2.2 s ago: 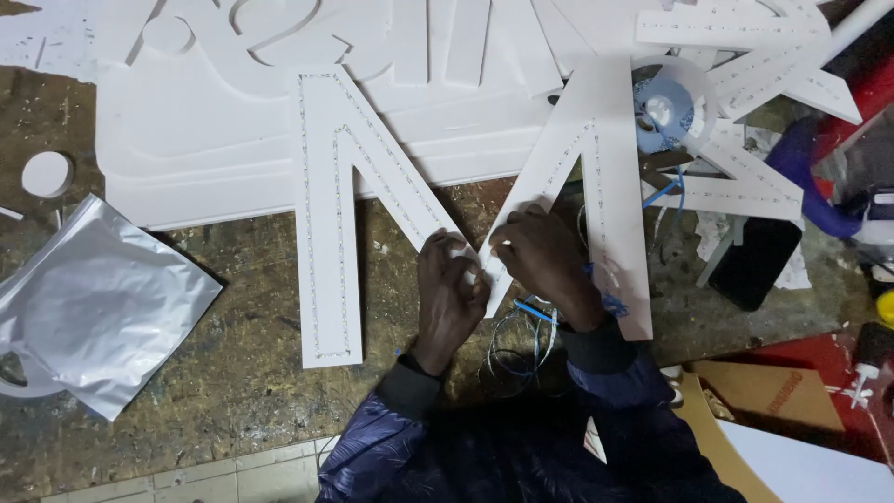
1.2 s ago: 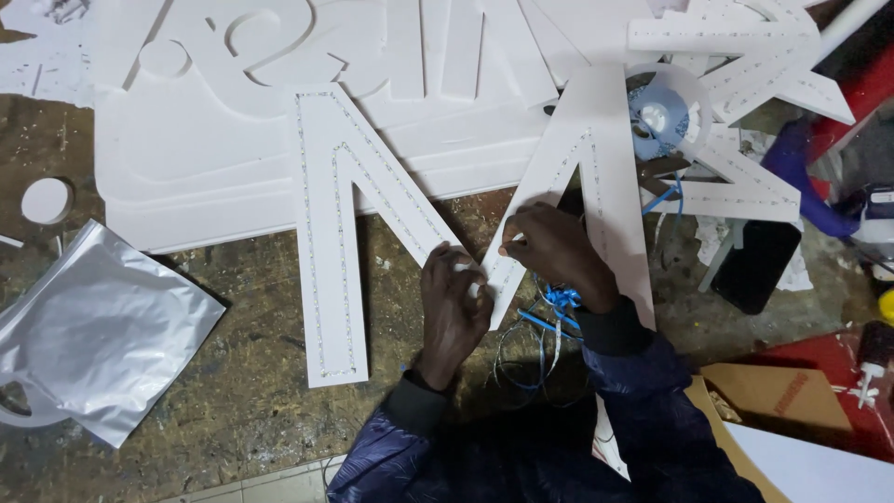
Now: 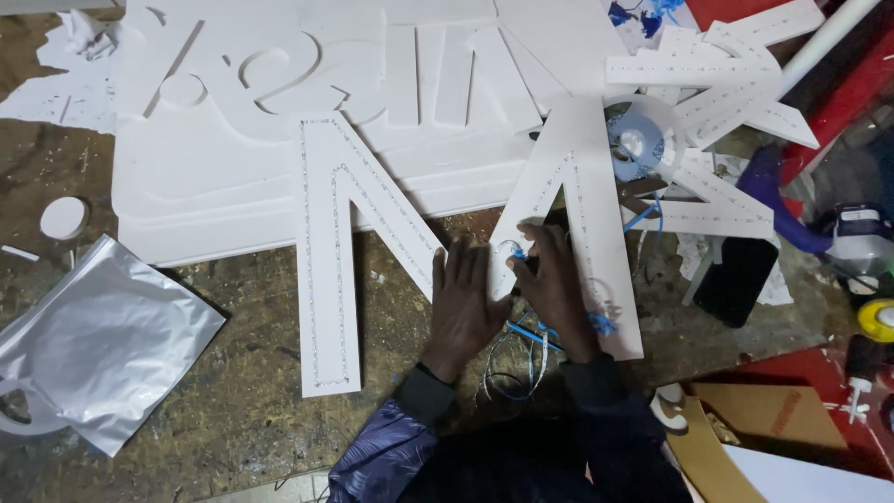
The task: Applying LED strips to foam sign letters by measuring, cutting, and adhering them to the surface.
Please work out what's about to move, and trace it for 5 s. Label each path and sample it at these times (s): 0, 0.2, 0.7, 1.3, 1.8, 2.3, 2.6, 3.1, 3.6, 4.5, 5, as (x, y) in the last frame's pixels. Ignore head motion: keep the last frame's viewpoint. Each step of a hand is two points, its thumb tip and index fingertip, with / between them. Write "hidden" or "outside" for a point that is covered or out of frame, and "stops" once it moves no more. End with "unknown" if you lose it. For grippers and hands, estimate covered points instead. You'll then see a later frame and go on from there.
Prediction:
large white foam letter M: (422, 254) (424, 259) (389, 234) (398, 246) (368, 248) (356, 241) stops
LED strip with blue backing: (528, 330) (524, 326) (513, 302) (612, 247) (517, 298) (561, 274) (574, 261) (570, 285) (585, 289) (578, 290) (578, 294)
left hand: (515, 301)/(488, 249) (514, 298)/(487, 250) (485, 251)/(448, 203) (429, 289)/(411, 229) (378, 306)/(391, 251) (427, 316)/(389, 268) (416, 297)/(386, 250) (429, 296)/(385, 255) (432, 297)/(389, 255) (430, 294)/(396, 257) (466, 299)/(453, 267)
right hand: (511, 261)/(519, 229) (507, 278)/(530, 239) (513, 341)/(519, 287) (685, 229)/(688, 217) (539, 252)/(538, 238) (467, 282)/(462, 281) (752, 214)/(746, 210) (465, 269)/(452, 254) (497, 272)/(474, 271) (500, 270)/(483, 281) (489, 271)/(477, 280)

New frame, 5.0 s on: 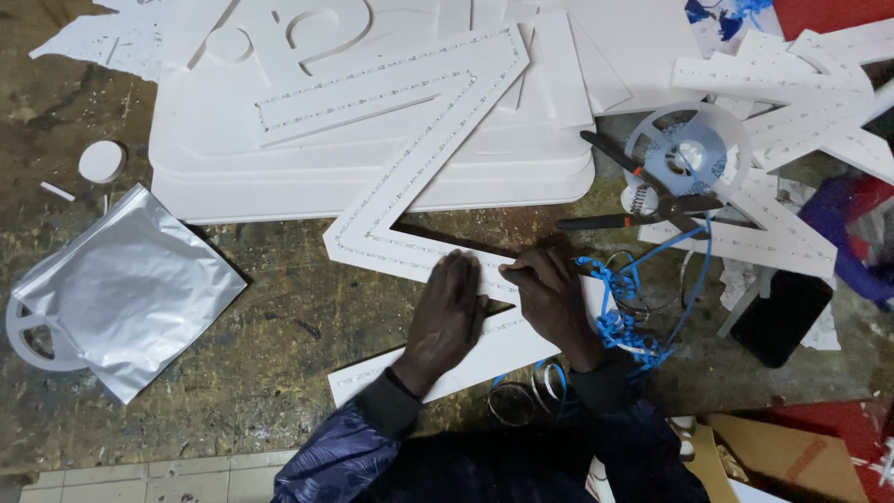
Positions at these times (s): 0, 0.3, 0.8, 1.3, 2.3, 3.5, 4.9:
large white foam letter M: (384, 224) (384, 224) (384, 224) (384, 221) (332, 170) (335, 177) (335, 177)
LED strip with blue backing: (609, 310) (611, 306) (608, 312) (617, 314) (584, 288) (624, 288) (609, 280)
left hand: (490, 299)/(480, 263) (502, 305)/(498, 265) (444, 296)/(437, 261) (497, 311)/(511, 258) (448, 263)/(439, 212) (508, 304)/(468, 225) (491, 262)/(465, 221)
right hand: (518, 273)/(504, 280) (520, 274)/(505, 279) (525, 278)/(504, 281) (523, 280)/(505, 279) (491, 229)/(468, 231) (541, 251)/(527, 241) (518, 242)/(522, 239)

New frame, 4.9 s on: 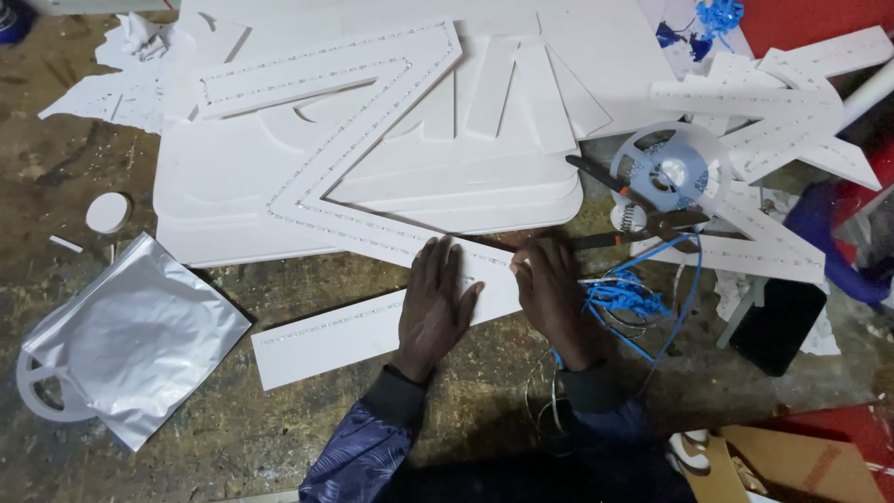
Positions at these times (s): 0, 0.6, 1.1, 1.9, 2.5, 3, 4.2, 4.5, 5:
large white foam letter M: (328, 212) (328, 212) (328, 212) (328, 212) (328, 212) (328, 212) (328, 212) (337, 218) (324, 266)
LED strip with blue backing: (603, 299) (612, 297) (614, 298) (622, 301) (621, 299) (619, 302) (616, 308) (619, 314) (624, 315)
left hand: (486, 287)/(459, 249) (509, 314)/(483, 259) (519, 308)/(489, 259) (530, 291)/(520, 266) (524, 270)/(522, 263) (523, 269)/(521, 264) (525, 268)/(519, 262) (515, 270)/(512, 246) (518, 256)/(494, 240)
right hand: (513, 265)/(516, 262) (528, 268)/(525, 262) (526, 266)/(519, 265) (535, 270)/(533, 270) (531, 272)/(530, 274) (527, 285)/(523, 279) (531, 326)/(521, 287) (529, 319)/(525, 289) (545, 297)/(535, 268)

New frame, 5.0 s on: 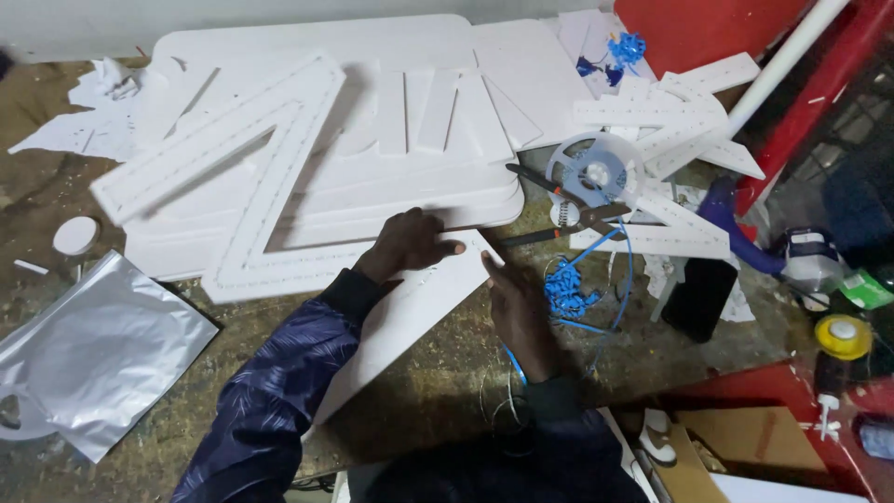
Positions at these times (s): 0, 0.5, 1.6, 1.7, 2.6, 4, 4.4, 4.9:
large white foam letter M: (286, 265) (276, 356) (305, 377) stops
LED strip with blue backing: (562, 291) (547, 280) (539, 265) stops
left hand: (465, 247)/(445, 238) (423, 205)/(406, 207) (447, 207)/(445, 203) (446, 206)/(442, 202) (431, 197)/(442, 189) (450, 205)/(441, 208) (449, 215)/(441, 221) (444, 224)/(445, 210)
right hand: (493, 284)/(481, 257) (466, 226)/(446, 192) (467, 207)/(462, 204) (468, 202)/(464, 197) (453, 229)/(444, 220) (452, 229)/(443, 219) (453, 237)/(446, 220) (450, 238)/(442, 220)

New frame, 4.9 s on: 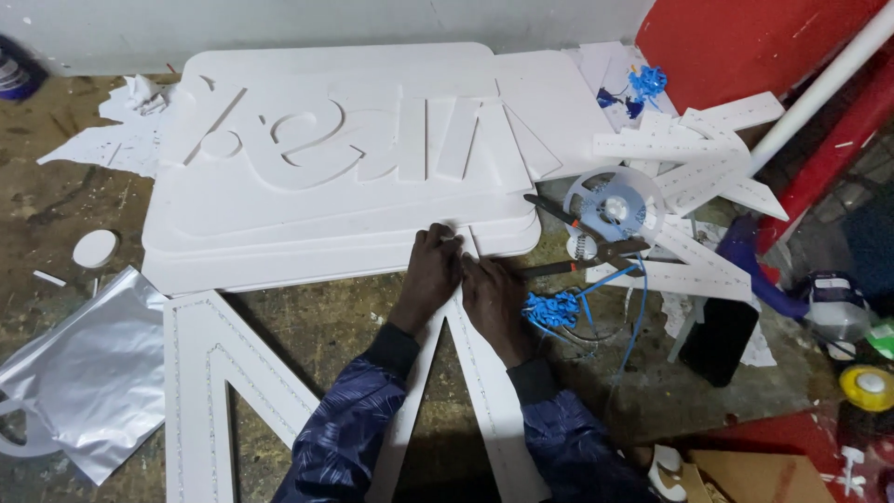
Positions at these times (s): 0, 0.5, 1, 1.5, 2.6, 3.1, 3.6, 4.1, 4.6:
large white foam letter M: (307, 412) (307, 412) (307, 412) (320, 419) (317, 331) (316, 339) stops
LED strip with blue backing: (553, 310) (557, 313) (603, 310) (589, 325) (562, 315) (549, 294) (563, 299) (556, 311) (558, 314)
left hand: (460, 257)/(462, 243) (464, 275)/(467, 248) (461, 266)/(467, 245) (428, 284)/(405, 259) (448, 212)/(454, 187) (440, 211)/(438, 173) (433, 208)/(440, 161) (432, 205)/(444, 169) (430, 206)/(446, 173)
right hand: (467, 274)/(460, 255) (469, 275)/(460, 268) (705, 303)/(703, 293) (473, 298)/(476, 271) (489, 271)/(483, 267) (580, 274)/(579, 251) (468, 223)/(474, 200) (464, 259)/(459, 239) (464, 265)/(459, 246)

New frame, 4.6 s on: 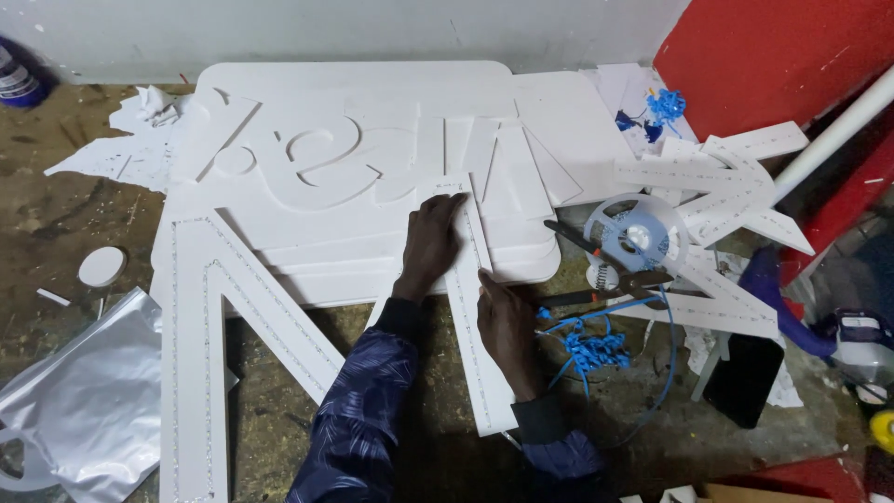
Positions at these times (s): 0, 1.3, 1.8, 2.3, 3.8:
large white foam letter M: (321, 363) (321, 363) (321, 363) (332, 366) (327, 339)
left hand: (448, 230)/(465, 197) (475, 293)/(483, 256) (476, 271)/(476, 233) (461, 310)/(474, 274) (451, 275)/(469, 241)
right hand: (483, 292)/(477, 272) (475, 293)/(469, 281) (480, 299)/(472, 269) (479, 290)/(475, 268) (510, 360)/(503, 349)

